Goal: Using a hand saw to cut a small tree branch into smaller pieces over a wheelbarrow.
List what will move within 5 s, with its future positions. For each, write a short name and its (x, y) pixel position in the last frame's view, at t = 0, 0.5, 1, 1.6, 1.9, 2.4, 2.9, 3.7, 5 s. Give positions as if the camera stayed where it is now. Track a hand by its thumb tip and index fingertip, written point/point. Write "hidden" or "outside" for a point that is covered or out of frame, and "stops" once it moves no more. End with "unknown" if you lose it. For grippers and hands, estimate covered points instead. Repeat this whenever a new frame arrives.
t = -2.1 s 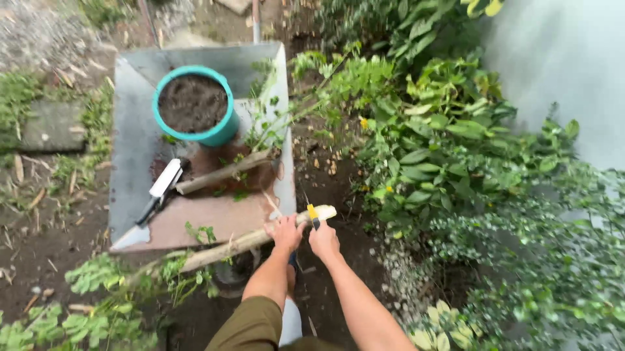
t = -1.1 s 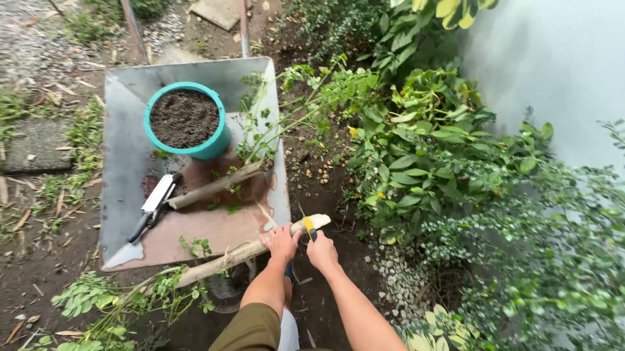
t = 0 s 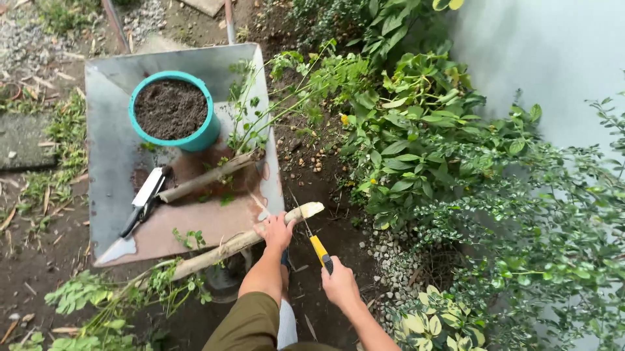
yellow-handled hand saw: (315, 244) (300, 209) (309, 234) (303, 218) (302, 219) (316, 247) (302, 219) (314, 243) (305, 219)
right hand: (323, 267)/(328, 264) (302, 224)/(306, 219) (316, 260)/(322, 255) (306, 234)/(311, 232) (304, 239)/(310, 234) (323, 272)/(328, 270) (305, 232)/(308, 229) (321, 270)/(326, 262) (306, 226)/(313, 232)

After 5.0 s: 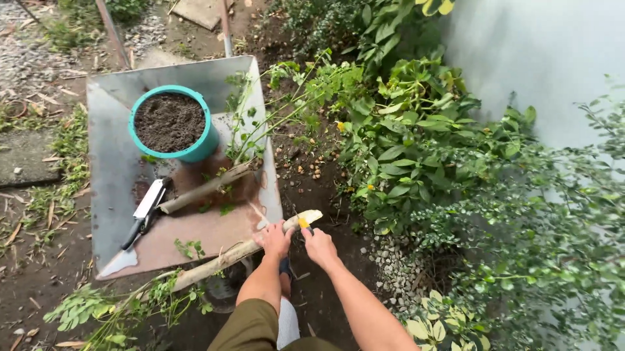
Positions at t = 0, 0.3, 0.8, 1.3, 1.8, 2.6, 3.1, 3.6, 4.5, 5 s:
yellow-handled hand saw: (303, 223) (307, 234) (315, 248) (304, 228) (304, 230) (307, 231) (303, 220) (325, 252) (330, 216) (335, 232)
long pale leafy branch: (220, 262) (218, 261) (218, 261) (218, 262) (217, 262) (218, 261) (215, 257) (215, 256) (209, 265) (173, 259)
left hand: (293, 229)/(283, 220) (292, 227)/(282, 218) (292, 225)/(283, 217) (292, 227)/(281, 219) (291, 225)/(281, 218) (291, 226)/(280, 218) (291, 225)/(280, 217) (288, 223)/(277, 215) (278, 236)/(273, 220) (255, 224)/(241, 206)
right hand: (303, 230)/(311, 236) (312, 250)/(318, 254) (322, 263)/(326, 268) (307, 236)/(313, 241) (308, 242)/(313, 247) (311, 242)/(317, 246) (307, 227)/(313, 238) (337, 269)/(339, 278) (335, 242)/(342, 248) (350, 265)/(353, 255)

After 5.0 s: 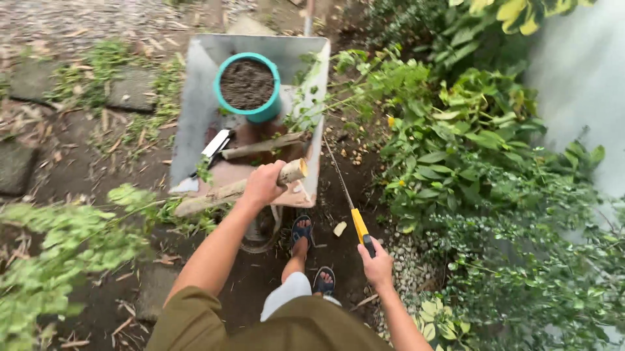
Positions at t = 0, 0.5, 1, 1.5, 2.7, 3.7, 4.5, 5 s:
yellow-handled hand saw: (355, 214) (332, 223) (305, 217) (306, 207) (298, 180) outside stops
long pale leafy branch: (225, 193) (208, 271) (181, 301) (190, 288) (225, 249) (227, 248) (144, 275) (98, 267)
small pale piece of wood: (340, 228) (340, 228) (340, 228) (340, 228) (340, 228) (325, 225) (233, 236) (214, 221)
left hand: (291, 185)/(284, 168) (268, 250)/(267, 228) (244, 276)/(244, 258) (250, 268)/(251, 254) (279, 240)/(281, 232) (278, 235)/(278, 227) (211, 254)/(210, 237) (179, 246)/(188, 223)
right hand: (360, 244)/(365, 236) (355, 241)/(352, 245) (326, 233)/(321, 236) (322, 217)/(319, 222) (320, 197)/(320, 182) (327, 222)/(326, 218) (237, 238)/(237, 225) (217, 220)/(221, 205)

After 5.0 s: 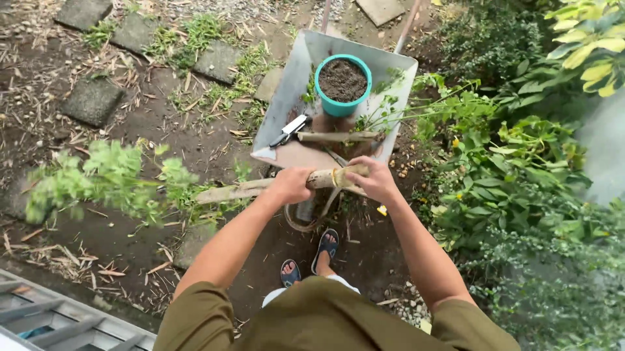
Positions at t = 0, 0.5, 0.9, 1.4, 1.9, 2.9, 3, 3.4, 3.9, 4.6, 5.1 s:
long pale leafy branch: (246, 189) (254, 174) (251, 163) (242, 159) (241, 159) (238, 163) (237, 162) (238, 164) (237, 168) stops
small pale piece of wood: (353, 174) (374, 146) (374, 137) (363, 132) (327, 143) (339, 139) (341, 135) (328, 137) (337, 142) (326, 151) (317, 148)
left hand: (308, 189)/(317, 174) (319, 172)/(321, 153) (318, 164)/(320, 143) (305, 163)/(308, 146) (305, 160)/(307, 145) (304, 159)/(306, 143) (304, 159)/(306, 143) (302, 162)/(310, 144) (304, 161)/(312, 145) (303, 167)/(307, 155) (297, 167)/(303, 153)
right hand: (347, 176)/(349, 166) (383, 144)/(375, 141) (370, 141)/(372, 130) (365, 128)/(381, 125) (319, 163)/(326, 145) (338, 158)/(343, 140) (338, 156)/(345, 140) (330, 153)/(334, 141) (337, 159)/(341, 145) (325, 169)/(329, 153) (320, 160)/(322, 146)

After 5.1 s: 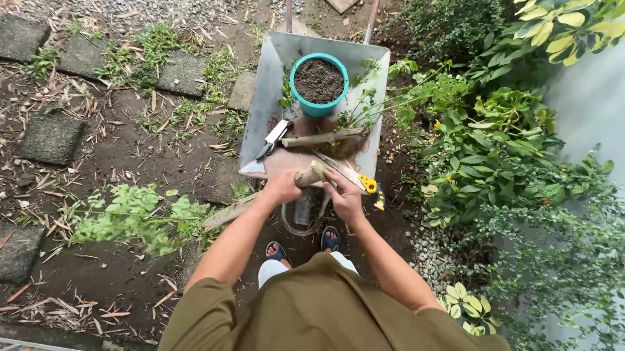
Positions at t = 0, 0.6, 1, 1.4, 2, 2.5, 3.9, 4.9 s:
long pale leafy branch: (240, 208) (228, 219) (224, 216) (224, 212) (227, 210) (248, 194) (238, 188) (214, 184)
small pale piece of wood: (319, 172) (314, 162) (310, 164) (313, 173) (325, 172) (332, 162) (329, 149) (307, 156)
left hand: (302, 192)/(305, 177) (299, 193)/(302, 180) (297, 193)/(299, 180) (294, 198)/(298, 183) (301, 199)/(304, 180) (313, 178)/(313, 166) (309, 175)/(312, 160) (288, 178)/(295, 158)
right hand: (326, 184)/(326, 170) (322, 172)/(320, 159) (320, 175)/(319, 162) (321, 183)/(321, 171) (333, 187)/(333, 173) (341, 178)/(340, 164) (339, 162)/(336, 149) (313, 171)/(312, 152)

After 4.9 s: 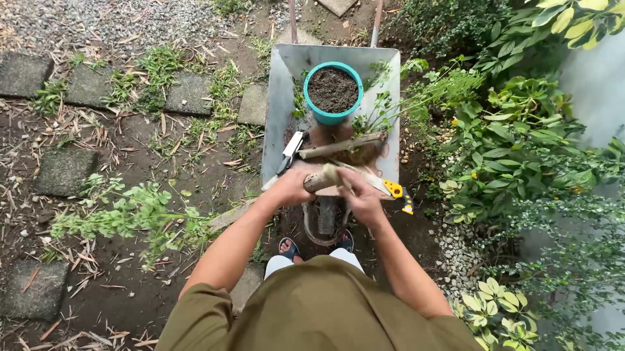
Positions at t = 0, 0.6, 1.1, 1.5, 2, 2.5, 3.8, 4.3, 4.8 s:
long pale leafy branch: (242, 211) (245, 209) (245, 212) (245, 218) (244, 224) (244, 217) (249, 211) (254, 213) (270, 219)
small pale piece of wood: (332, 175) (329, 172) (326, 170) (323, 167) (323, 168) (326, 167) (339, 154) (325, 169) (348, 162)
left hand: (314, 198)/(319, 176) (315, 197)/(323, 179) (312, 194)/(315, 178) (313, 197)/(316, 185) (311, 198)/(315, 182) (310, 195)/(313, 176) (309, 189)/(308, 172) (314, 190)/(312, 173) (329, 195)/(330, 173)
right hand: (339, 189)/(337, 170) (338, 185)/(335, 167) (334, 183)/(331, 166) (333, 178)/(329, 163) (333, 181)/(330, 165) (335, 178)/(334, 162) (343, 171)/(345, 150) (331, 188)/(329, 170) (354, 171)/(352, 157)

